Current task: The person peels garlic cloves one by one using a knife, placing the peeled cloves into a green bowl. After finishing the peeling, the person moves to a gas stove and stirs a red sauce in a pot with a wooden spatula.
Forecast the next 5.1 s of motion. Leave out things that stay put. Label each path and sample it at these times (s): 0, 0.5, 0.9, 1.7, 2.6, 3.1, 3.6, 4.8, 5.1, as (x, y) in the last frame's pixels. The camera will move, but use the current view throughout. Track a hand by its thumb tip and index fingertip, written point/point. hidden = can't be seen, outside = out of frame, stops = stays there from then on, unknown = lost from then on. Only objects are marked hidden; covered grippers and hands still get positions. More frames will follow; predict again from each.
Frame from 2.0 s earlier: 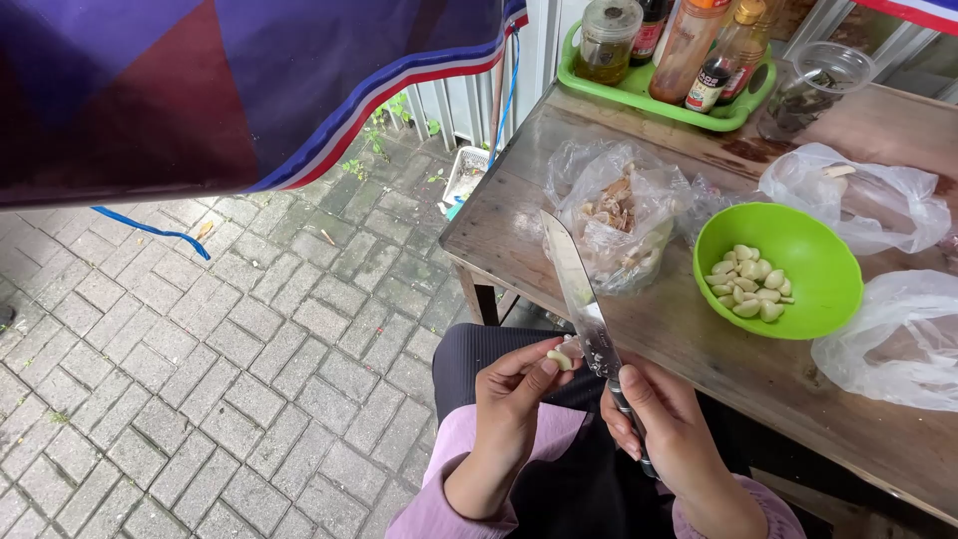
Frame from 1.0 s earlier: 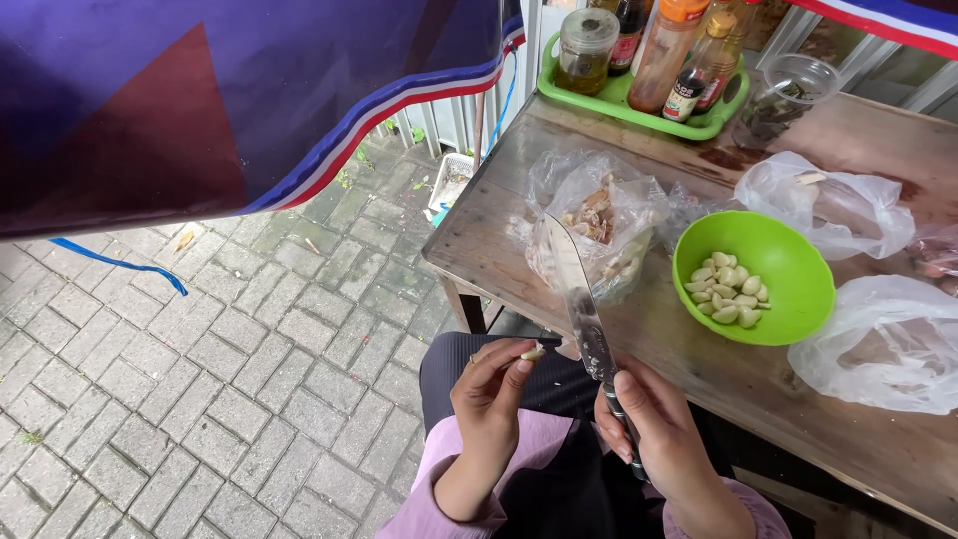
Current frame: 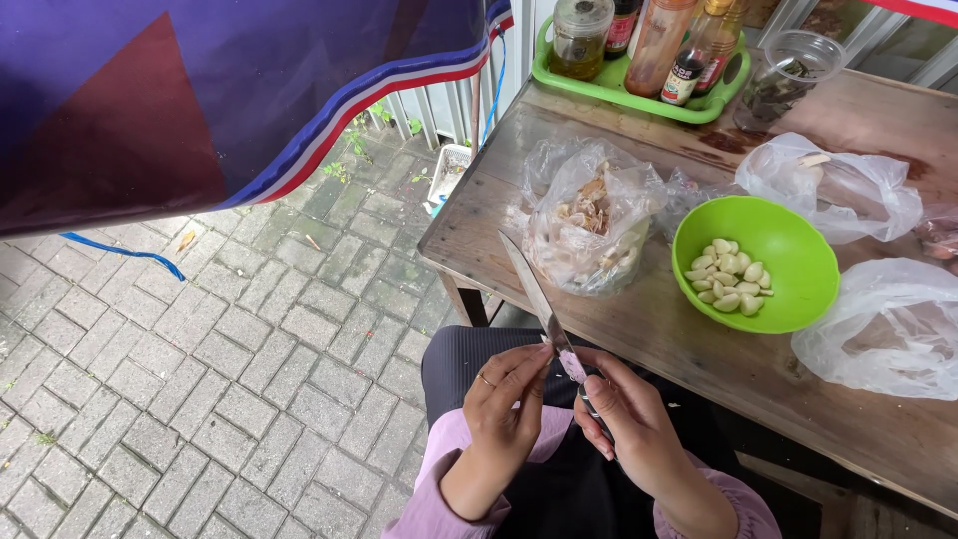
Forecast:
kitchen knife: (560, 341) (572, 335) (637, 200) (628, 204) (631, 210) (618, 214) (614, 210) (741, 258) (809, 302)
garlic clove: (545, 349) (527, 364) (516, 355) (517, 350) (500, 352) (502, 351) (506, 346) (502, 343) (582, 337)
left hand: (540, 366)/(547, 352) (522, 370)/(526, 357) (511, 363)/(513, 347) (514, 356)/(517, 339) (494, 362)/(499, 344) (496, 359)/(500, 341) (501, 354)/(506, 336) (496, 353)/(496, 331) (575, 345)/(578, 324)
right hand: (588, 382)/(559, 358) (602, 375)/(571, 347) (655, 224)/(630, 206) (631, 204)/(622, 218) (634, 205)/(616, 205) (625, 214)/(607, 208) (624, 214)/(626, 222) (757, 267)/(745, 263) (829, 320)/(808, 309)

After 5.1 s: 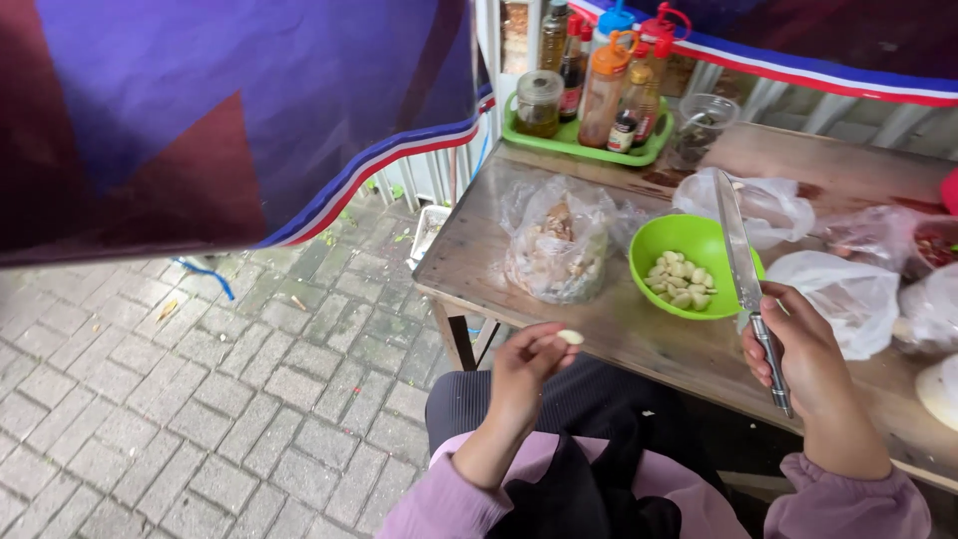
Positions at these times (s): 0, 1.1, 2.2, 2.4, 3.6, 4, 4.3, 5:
kitchen knife: (747, 287) (867, 429) (844, 418) (842, 418) (856, 362) (863, 366) (855, 361) (862, 353)
left hand: (563, 344)/(564, 326) (684, 260)/(699, 255) (680, 285)/(663, 237) (685, 287)/(672, 243) (761, 412)/(755, 387) (791, 386)/(792, 387) (744, 379)/(748, 380) (773, 349)/(782, 350)
right hand: (764, 298)/(748, 295) (881, 446)/(862, 434) (859, 432)/(842, 418) (856, 431)/(841, 419) (859, 385)/(895, 372) (866, 390)/(905, 378) (859, 386)/(897, 374) (865, 378)/(902, 365)

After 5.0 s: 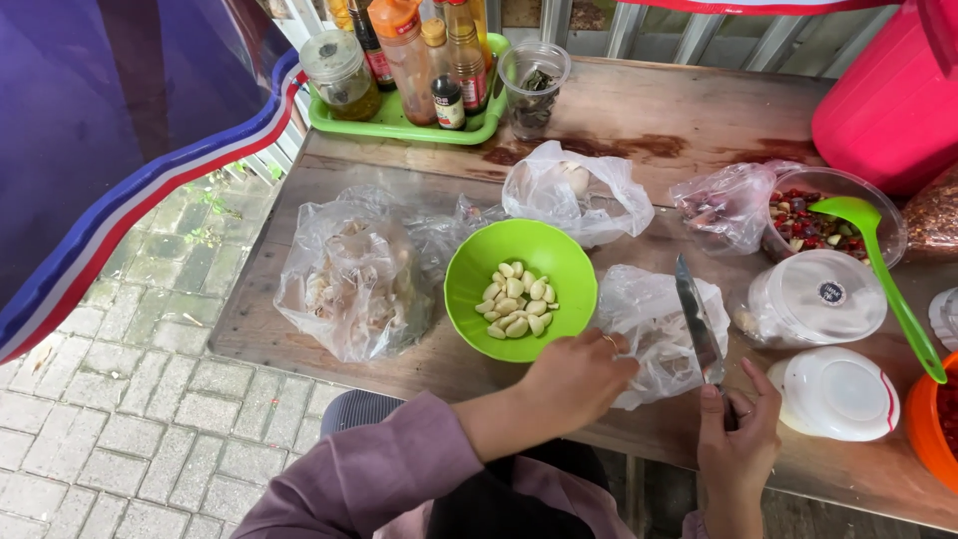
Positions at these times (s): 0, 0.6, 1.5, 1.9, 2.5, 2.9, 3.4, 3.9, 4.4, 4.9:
kitchen knife: (708, 356) (704, 356) (708, 358) (745, 364) (459, 335) (328, 361) (267, 327) (275, 296) (310, 267) (305, 259)
garlic clove: hidden hidden hidden (559, 321) (467, 331) (336, 359) (292, 330) (285, 303) (318, 278) (317, 270)
left hand: (611, 374)/(621, 373) (552, 355)/(593, 337) (612, 381)/(624, 386) (558, 309)/(560, 292) (462, 325)/(455, 329) (351, 343)/(343, 347) (296, 322)/(285, 324) (284, 305)/(272, 305) (314, 277)/(315, 267) (311, 273)/(316, 255)
right hand: (708, 389)/(748, 364) (703, 388)/(744, 364) (708, 387)/(754, 362) (735, 395)/(768, 373) (479, 382)/(484, 325) (344, 401)/(345, 340) (288, 364)/(287, 326) (300, 320)/(286, 308) (335, 288)/(327, 287) (332, 276)/(319, 280)

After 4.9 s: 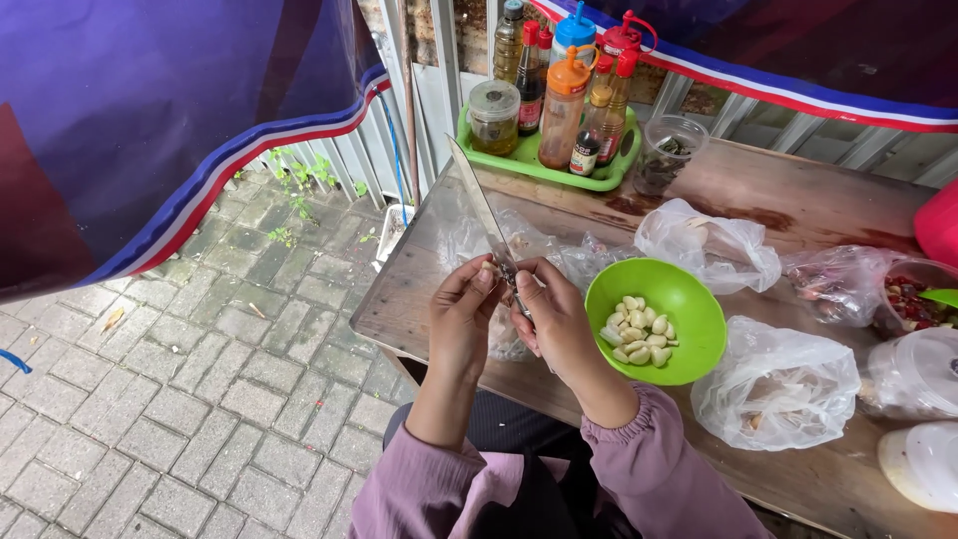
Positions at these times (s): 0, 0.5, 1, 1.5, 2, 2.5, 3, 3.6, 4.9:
kitchen knife: (501, 255) (517, 249) (504, 260) (483, 272) (486, 280) (500, 270) (516, 270) (516, 272) (520, 262)
garlic clove: (493, 268) (454, 262) (478, 274) (483, 281) stops
left hand: (490, 269)/(491, 256) (446, 262)/(450, 245) (473, 274)/(467, 268) (480, 281)/(478, 270) (484, 290)/(475, 278) (484, 285)/(487, 275) (489, 283)/(476, 255) (493, 280)/(467, 254) (485, 285)/(478, 263)
right hand: (524, 272)/(505, 275) (536, 265)/(519, 268) (522, 272)/(515, 268) (507, 293)/(488, 274) (506, 295)/(486, 280) (523, 285)/(502, 285) (533, 265)/(524, 295) (534, 287)/(511, 268) (539, 274)/(518, 263)

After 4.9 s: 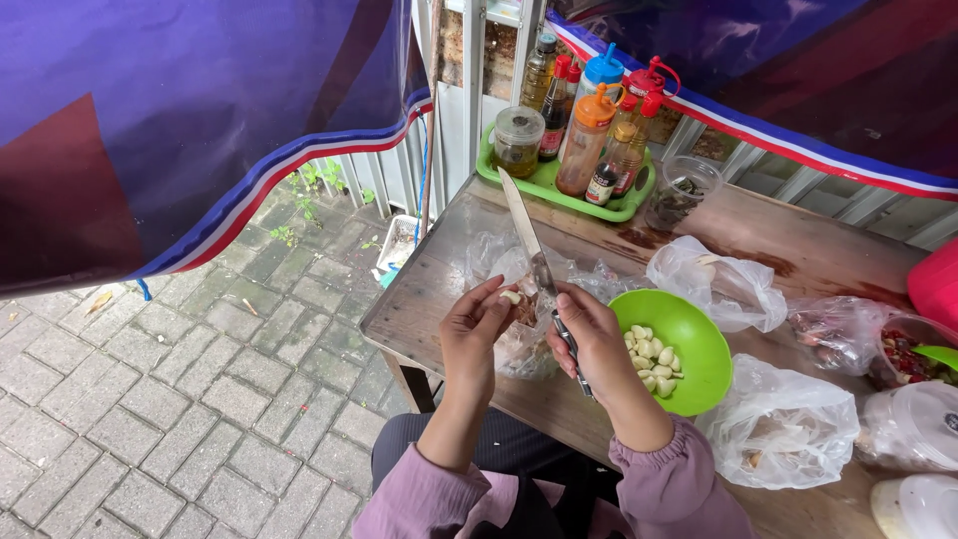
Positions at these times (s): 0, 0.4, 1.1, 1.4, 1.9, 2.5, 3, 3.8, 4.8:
kitchen knife: (543, 281) (523, 299) (527, 295) (529, 289) (584, 302) (826, 444) (875, 492) (859, 481) (834, 464)
garlic clove: (509, 296) (487, 309) (483, 323) (482, 324) (478, 329) hidden hidden hidden hidden
left hand: (505, 301)/(500, 279) (483, 313)/(480, 291) (478, 326)/(476, 307) (477, 326)/(477, 307) (476, 333)/(469, 313) (628, 389)/(622, 373) (601, 353)/(629, 339) (589, 290)/(576, 280) (502, 453)/(509, 443)
right hand: (562, 295)/(540, 282) (538, 310)/(521, 305) (543, 309)/(536, 309) (550, 311)/(536, 314) (607, 319)/(597, 299) (839, 467)/(829, 452) (892, 517)/(871, 497) (873, 504)/(856, 484) (847, 488)/(831, 466)

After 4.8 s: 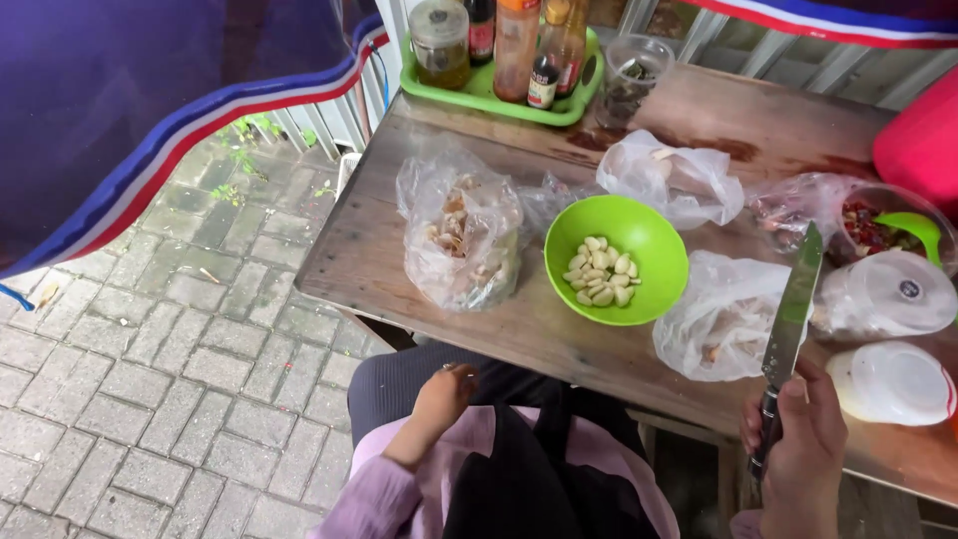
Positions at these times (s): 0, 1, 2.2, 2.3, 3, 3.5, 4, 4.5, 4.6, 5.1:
kitchen knife: (781, 353) (790, 371) (812, 402) (813, 401) (815, 391) (771, 360) (791, 381) (784, 376) stops
left hand: (471, 384)/(478, 373) (466, 383)/(470, 378) (581, 407)/(585, 408) (583, 407)/(589, 405) (529, 392)/(531, 387) (425, 302)/(426, 302) (442, 225)/(449, 228) (443, 228)/(447, 218) (444, 228)/(446, 225) (422, 225)/(446, 211)
right hand: (792, 376)/(780, 354) (801, 392)/(791, 377) (823, 426)/(811, 409) (822, 424)/(810, 407) (825, 412)/(808, 401) (782, 376)/(773, 368) (801, 400)/(784, 392) stops

